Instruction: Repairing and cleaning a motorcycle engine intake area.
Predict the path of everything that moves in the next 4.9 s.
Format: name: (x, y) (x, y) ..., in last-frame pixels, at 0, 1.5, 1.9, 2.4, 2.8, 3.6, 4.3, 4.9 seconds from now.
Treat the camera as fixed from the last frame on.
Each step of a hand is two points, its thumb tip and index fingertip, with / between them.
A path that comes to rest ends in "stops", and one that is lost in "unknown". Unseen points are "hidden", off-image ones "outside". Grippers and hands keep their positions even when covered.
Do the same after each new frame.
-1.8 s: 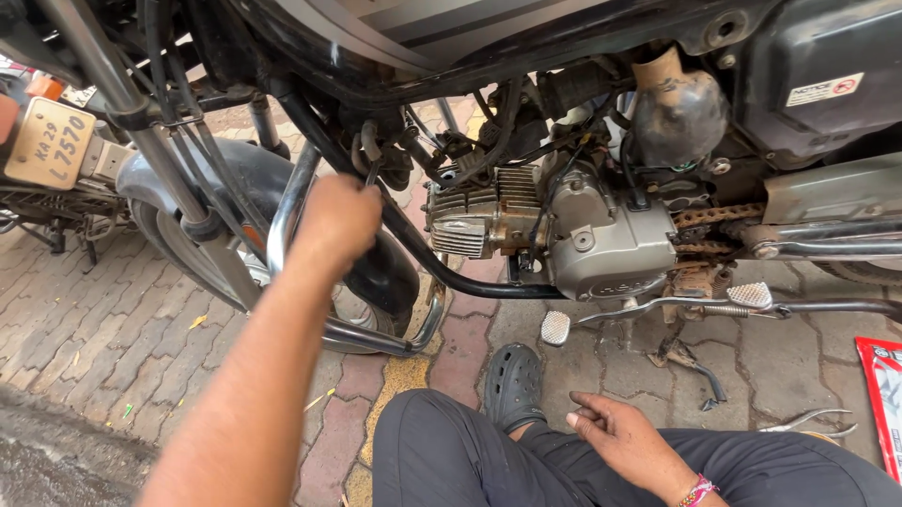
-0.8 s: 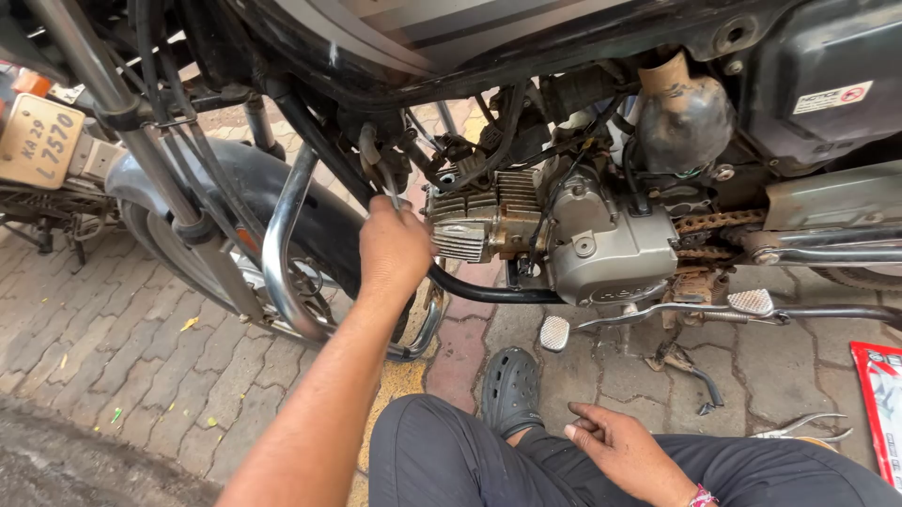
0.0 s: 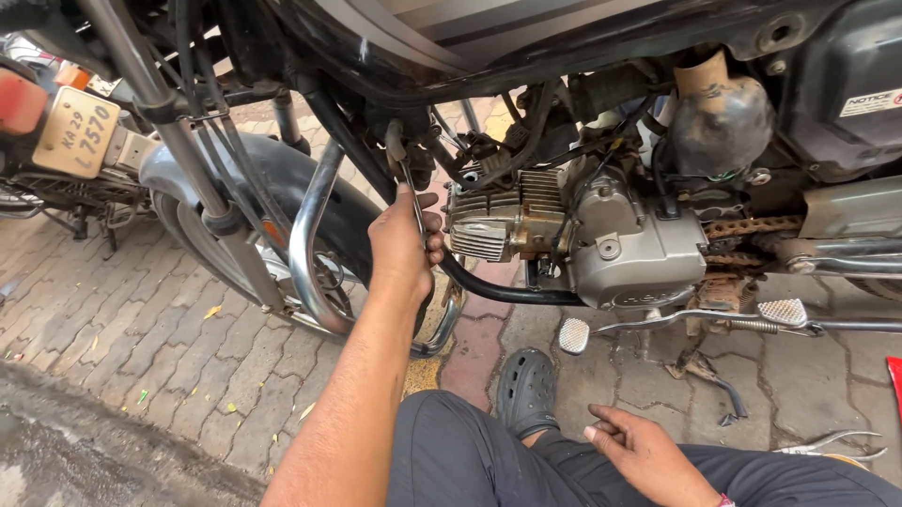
metal spanner: (416, 207) (397, 196) (390, 179) (412, 201) (408, 187) (408, 197) (410, 188) hidden
left hand: (412, 191)/(433, 203) (391, 183)/(416, 196) (383, 171)/(408, 187) (418, 211)/(438, 226) (419, 195)/(429, 198) (417, 191)/(437, 201) (412, 194)/(438, 212) (410, 159)/(386, 173)
right hand: (590, 435)/(590, 413) (588, 433)/(591, 408) (586, 428)/(590, 404) (582, 444)/(584, 416) (582, 447)/(586, 423) (586, 447)/(591, 422) (423, 229)/(419, 193) (412, 226)/(418, 200)

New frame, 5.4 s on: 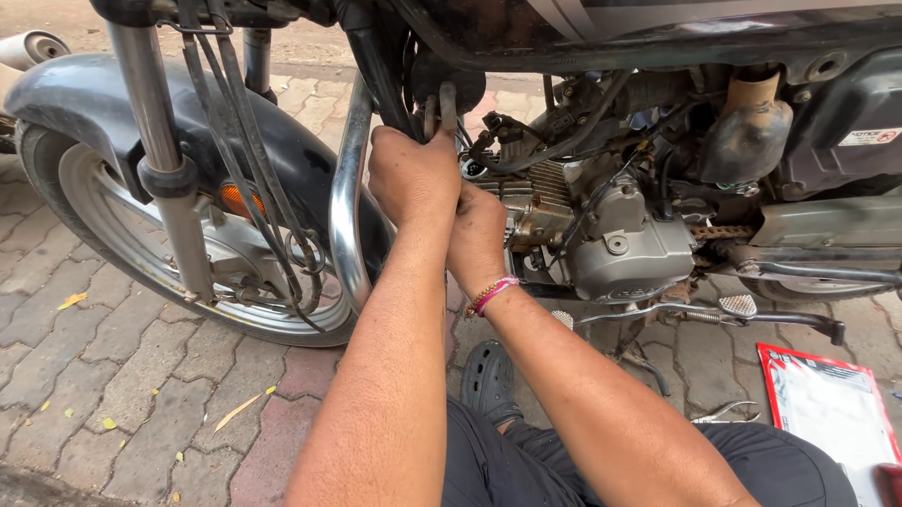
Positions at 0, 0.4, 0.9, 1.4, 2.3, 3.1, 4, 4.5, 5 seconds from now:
left hand: (452, 102)/(418, 142) (445, 118)/(416, 141) (443, 134)/(418, 137) unknown
right hand: (424, 198)/(434, 203) (433, 189)/(433, 190) (431, 187)/(430, 181) (428, 201)/(428, 184) (448, 201)/(440, 174) (477, 211)/(472, 195) unknown

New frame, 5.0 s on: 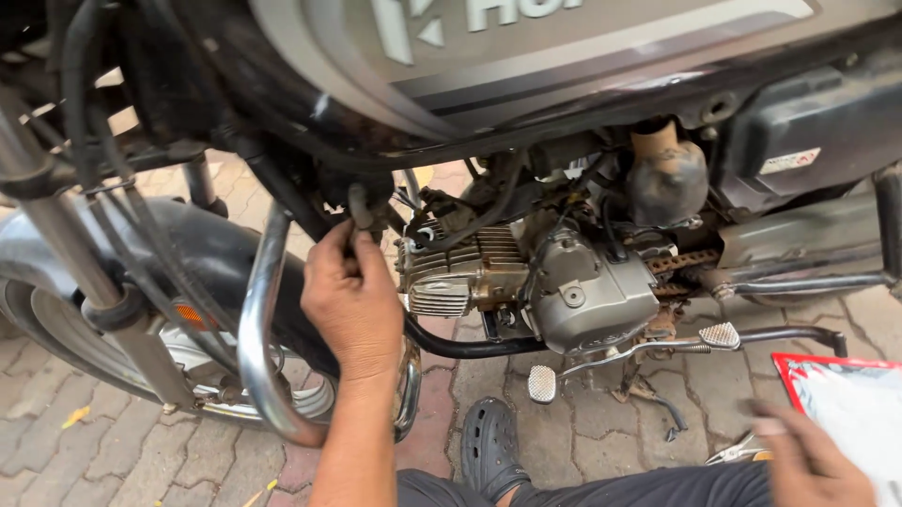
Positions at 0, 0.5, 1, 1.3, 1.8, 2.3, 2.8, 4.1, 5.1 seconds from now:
left hand: (365, 238)/(360, 230) (388, 233)/(380, 218) (389, 227)/(379, 220) (381, 225)/(373, 221) (371, 223)/(365, 216) (369, 216)/(363, 207) (382, 223)/(365, 217) (390, 202)/(368, 211) (404, 219)/(380, 213)
right hand: (769, 425)/(767, 409) (631, 423)/(621, 403) (414, 155)/(395, 154) (389, 146)/(372, 158) (394, 147)/(377, 163) (397, 151)/(379, 167) (400, 150)/(378, 166) (412, 148)/(390, 166) (462, 221)/(441, 213)

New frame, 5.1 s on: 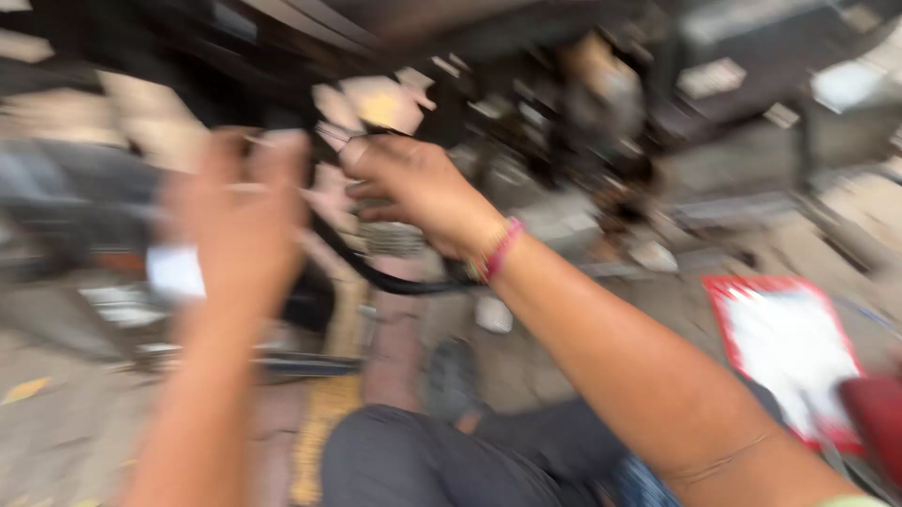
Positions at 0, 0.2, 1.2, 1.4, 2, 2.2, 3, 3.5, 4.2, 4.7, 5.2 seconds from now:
blue patterned cloth: (643, 483) (643, 483) (457, 465) (422, 462) (481, 422) (460, 435) (415, 480) (388, 383) (489, 382) (430, 441) (527, 362)
left hand: (292, 154)/(271, 152) (339, 268)/(323, 250) (366, 377)/(406, 366) (327, 381)/(356, 355) (478, 437)/(483, 416) (466, 456)/(460, 409) (371, 310)/(385, 297) (361, 312)/(382, 296) (459, 444)/(470, 419) (415, 425)/(409, 406) (500, 499)/(500, 426)
right hand: (356, 155)/(340, 153) (561, 306)/(557, 254) outside/(541, 450) outside/(619, 481) (489, 431)/(474, 389) (518, 470)/(537, 394) (412, 474)/(406, 410) (421, 380)/(428, 329) (508, 349)/(504, 338) (434, 447)/(447, 419) (532, 349)/(529, 332)

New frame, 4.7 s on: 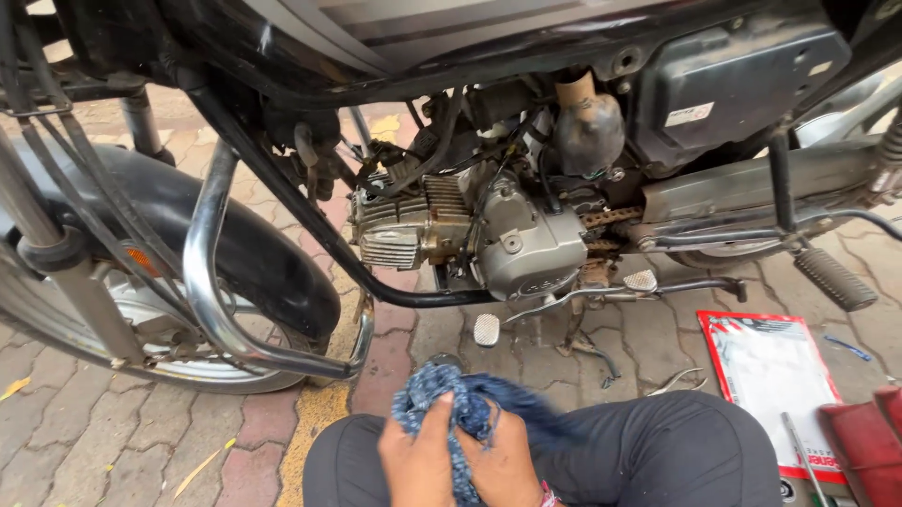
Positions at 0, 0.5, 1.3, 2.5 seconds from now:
blue patterned cloth: (458, 408) (547, 333) (610, 151) (756, 95)
left hand: (445, 395)/(439, 382) (516, 465)/(518, 409) (471, 460)/(451, 432) unknown
right hand: (457, 427)/(469, 405) (552, 331)/(549, 320) (595, 184)/(610, 151) (731, 125)/(739, 89)

